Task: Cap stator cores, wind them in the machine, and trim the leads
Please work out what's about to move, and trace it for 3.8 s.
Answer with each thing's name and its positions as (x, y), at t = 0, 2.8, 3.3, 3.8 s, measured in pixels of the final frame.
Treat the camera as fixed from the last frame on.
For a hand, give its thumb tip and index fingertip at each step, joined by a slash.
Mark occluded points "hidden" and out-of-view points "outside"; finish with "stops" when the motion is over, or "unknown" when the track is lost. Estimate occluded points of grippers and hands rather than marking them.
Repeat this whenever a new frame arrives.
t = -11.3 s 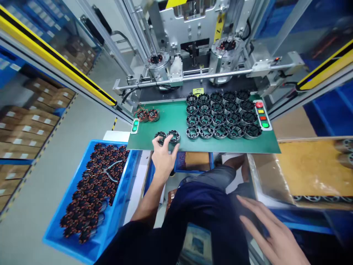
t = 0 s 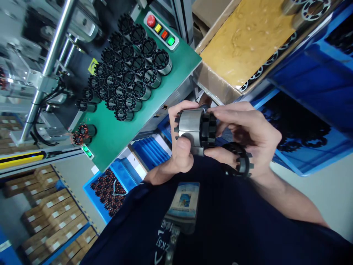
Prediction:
black plastic end cap 4: (237, 160) (228, 134) (219, 137) (209, 140)
right hand: (202, 151)/(225, 110) (224, 149)/(222, 122) unknown

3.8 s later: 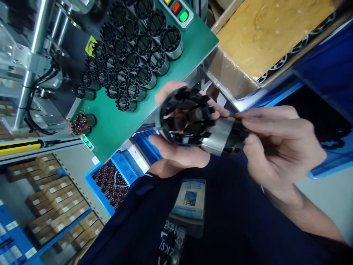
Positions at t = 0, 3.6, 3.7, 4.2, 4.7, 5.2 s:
steel stator core 3: hidden (152, 95) (154, 95) (150, 98) (155, 99) (163, 99)
steel stator core 4: hidden (190, 119) (189, 120) (184, 122) (186, 127) (190, 130)
black plastic end cap 3: hidden (154, 91) (155, 91) (150, 96) (155, 96) (163, 97)
black plastic end cap 4: (237, 138) (210, 125) (209, 126) (201, 124) (202, 129) (202, 133)
right hand: (210, 161)/(235, 109) (207, 153)/(216, 104) (207, 149)/(220, 97) (199, 149)/(205, 103) (202, 149)/(203, 116) (199, 154)/(207, 115)

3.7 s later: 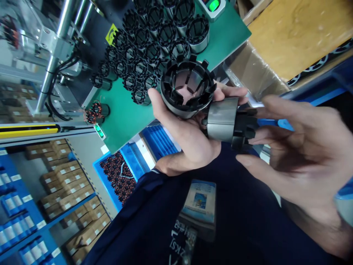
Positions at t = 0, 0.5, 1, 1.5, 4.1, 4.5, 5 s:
steel stator core 3: (186, 88) (177, 93) (183, 94) (190, 95) (119, 129) (119, 115) (110, 96)
steel stator core 4: (223, 120) (211, 121) (213, 127) (215, 130) (128, 118) (127, 104) (117, 86)
black plastic end cap 3: (189, 83) (180, 89) (186, 90) (193, 91) hidden hidden hidden
black plastic end cap 4: (244, 129) (237, 125) (239, 131) (238, 136) hidden hidden hidden
left hand: (148, 83)/(214, 101) (146, 82)/(201, 81) (147, 80)/(211, 78) (162, 77)/(213, 82) (129, 124)/(117, 118) (128, 111)/(122, 107) (117, 92)/(112, 88)
right hand: (234, 154)/(270, 96) (226, 152)/(255, 102) (230, 153)/(253, 117) (224, 158)/(259, 115) unknown

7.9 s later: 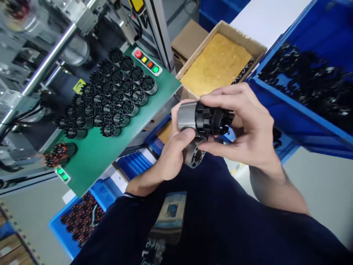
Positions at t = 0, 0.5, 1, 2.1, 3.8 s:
steel stator core 5: (189, 118) (179, 120) (179, 121) (182, 108) hidden
steel stator core 6: (194, 155) (184, 151) (184, 149) (183, 138) (192, 137)
black plastic end cap 5: (205, 120) (192, 122) (191, 123) (187, 104) hidden
black plastic end cap 6: (223, 121) (208, 123) (207, 124) (195, 140) (199, 130)
left hand: (189, 128)/(196, 108) (180, 122)/(185, 107) (178, 118)/(189, 106) (170, 94)/(190, 95) unknown
right hand: (196, 147)/(200, 101) (187, 146)/(191, 104) (190, 142)/(191, 101) (187, 167)/(208, 142) (181, 155)/(195, 121)

